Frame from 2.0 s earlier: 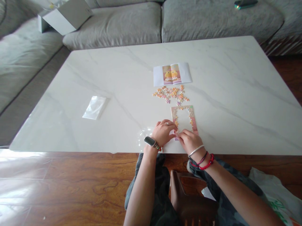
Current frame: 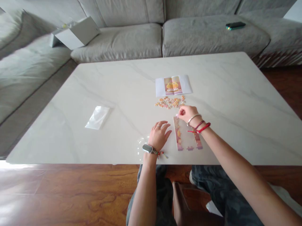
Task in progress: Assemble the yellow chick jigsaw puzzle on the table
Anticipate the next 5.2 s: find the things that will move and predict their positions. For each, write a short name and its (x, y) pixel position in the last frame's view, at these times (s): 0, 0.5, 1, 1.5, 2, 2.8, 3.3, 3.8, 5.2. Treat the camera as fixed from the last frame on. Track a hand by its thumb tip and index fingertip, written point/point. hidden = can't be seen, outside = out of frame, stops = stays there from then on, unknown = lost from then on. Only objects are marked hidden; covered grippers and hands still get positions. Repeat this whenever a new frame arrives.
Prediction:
purple edge puzzle piece: (177, 116) (186, 149) (184, 148) (185, 148) hidden hidden (184, 149) (184, 149) hidden
purple edge puzzle piece: (181, 113) (181, 113) (181, 113) (181, 113) (181, 113) (181, 113) (181, 113) (178, 112) (193, 146)
left hand: (170, 131)/(171, 126) (181, 146)/(183, 139) (181, 149)/(181, 143) (182, 149)/(180, 143) (183, 149)/(182, 141) (184, 147)/(183, 143) (178, 134)/(176, 129) (172, 128)/(168, 117) (193, 148)/(191, 145)
right hand: (179, 117)/(179, 116) (188, 148)/(186, 149) (186, 146)/(184, 147) (188, 149)/(186, 146) (192, 149)/(192, 150) (190, 149)/(189, 152) (193, 139)/(189, 137) (179, 114)/(177, 114) (195, 146)/(194, 148)

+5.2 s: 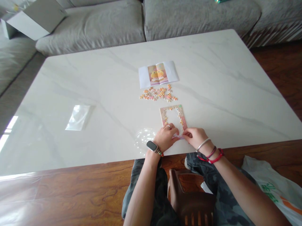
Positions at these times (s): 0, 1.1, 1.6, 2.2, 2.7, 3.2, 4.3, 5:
left hand: (180, 138)/(179, 136) (184, 139)/(183, 137) (185, 138)/(184, 136) (184, 139)/(183, 135) (178, 137)/(178, 138) (166, 133)/(164, 118) (163, 138)/(163, 119) (155, 115)/(150, 101)
right hand: (183, 135)/(182, 137) (188, 138)/(184, 136) (186, 137)/(184, 136) (187, 140)/(183, 140) (188, 139)/(181, 139) (186, 134)/(181, 122) (182, 131)/(176, 115) (184, 108)/(183, 99)

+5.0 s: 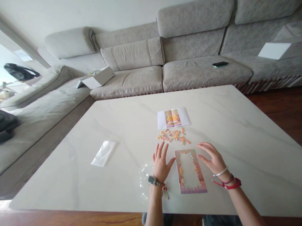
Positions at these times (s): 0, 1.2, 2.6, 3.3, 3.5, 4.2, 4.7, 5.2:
left hand: (172, 158)/(168, 145) (167, 157)/(165, 148) (172, 160)/(171, 151) (175, 161)/(174, 152) (175, 163)/(175, 153) (172, 156)/(173, 149) (168, 149)/(167, 144) (158, 140)/(158, 136)
right hand: (199, 155)/(198, 146) (200, 155)/(197, 152) (204, 156)/(200, 153) (200, 156)/(196, 152) (202, 158)/(198, 155) (200, 154)/(196, 152) (196, 149)/(193, 147) (182, 142)/(179, 137)

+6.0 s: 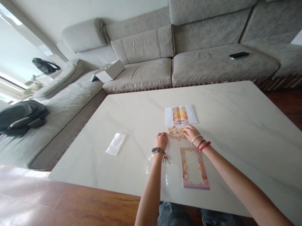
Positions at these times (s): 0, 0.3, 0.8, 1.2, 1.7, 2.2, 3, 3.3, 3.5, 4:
left hand: (166, 137)/(167, 135) (166, 137)/(168, 134) (168, 138)/(169, 134) (166, 137)/(167, 134) (166, 137)/(167, 136) (166, 136)/(167, 135) (182, 139)/(183, 137) (179, 139)/(181, 140) (183, 141)/(184, 140) (180, 144)/(181, 142)
right hand: (184, 134)/(182, 133) (170, 132)/(170, 134) (179, 131)/(176, 131) (182, 136)/(180, 137) (194, 129)/(192, 129) (194, 133)/(192, 132) (187, 132)/(186, 131) (195, 134)/(194, 133) (195, 134)/(193, 131) (193, 136)/(191, 135)

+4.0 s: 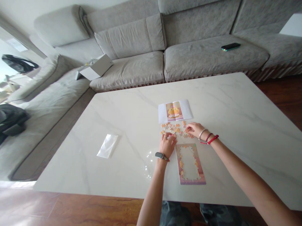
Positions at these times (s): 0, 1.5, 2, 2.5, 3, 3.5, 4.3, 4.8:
left hand: (175, 141)/(176, 139) (158, 137)/(157, 132) (159, 142)/(158, 137) (162, 142)/(161, 138) (161, 143)/(161, 139) (161, 144)/(161, 140) (159, 144)/(159, 140) (158, 145)/(158, 140)
right hand: (188, 132)/(186, 131) (181, 123)/(178, 122) (179, 120)/(176, 119) (185, 121)/(181, 119) (181, 133)/(178, 129) (180, 131)/(179, 131) (180, 125)/(177, 124) (180, 126)/(178, 125)

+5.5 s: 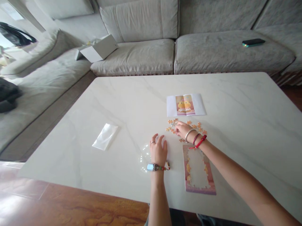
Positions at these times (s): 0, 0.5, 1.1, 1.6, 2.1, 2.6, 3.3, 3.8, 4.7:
pink puzzle piece: (176, 131) (197, 146) (197, 148) (199, 148) (212, 138) (209, 138) stops
left hand: (164, 141)/(164, 136) (168, 142)/(169, 136) (172, 142)/(173, 137) (170, 142)/(170, 137) (171, 142)/(171, 137) (169, 141)/(170, 137) (167, 141)/(168, 136) (167, 141)/(167, 136) (163, 141)/(163, 136)
right hand: (178, 133)/(176, 134) (198, 144)/(197, 144) (199, 149)/(197, 149) (201, 148)/(197, 146) (213, 138)/(211, 137) (214, 135)/(211, 131) (212, 135)/(209, 133) (212, 135)/(209, 133) (210, 136)/(211, 132)

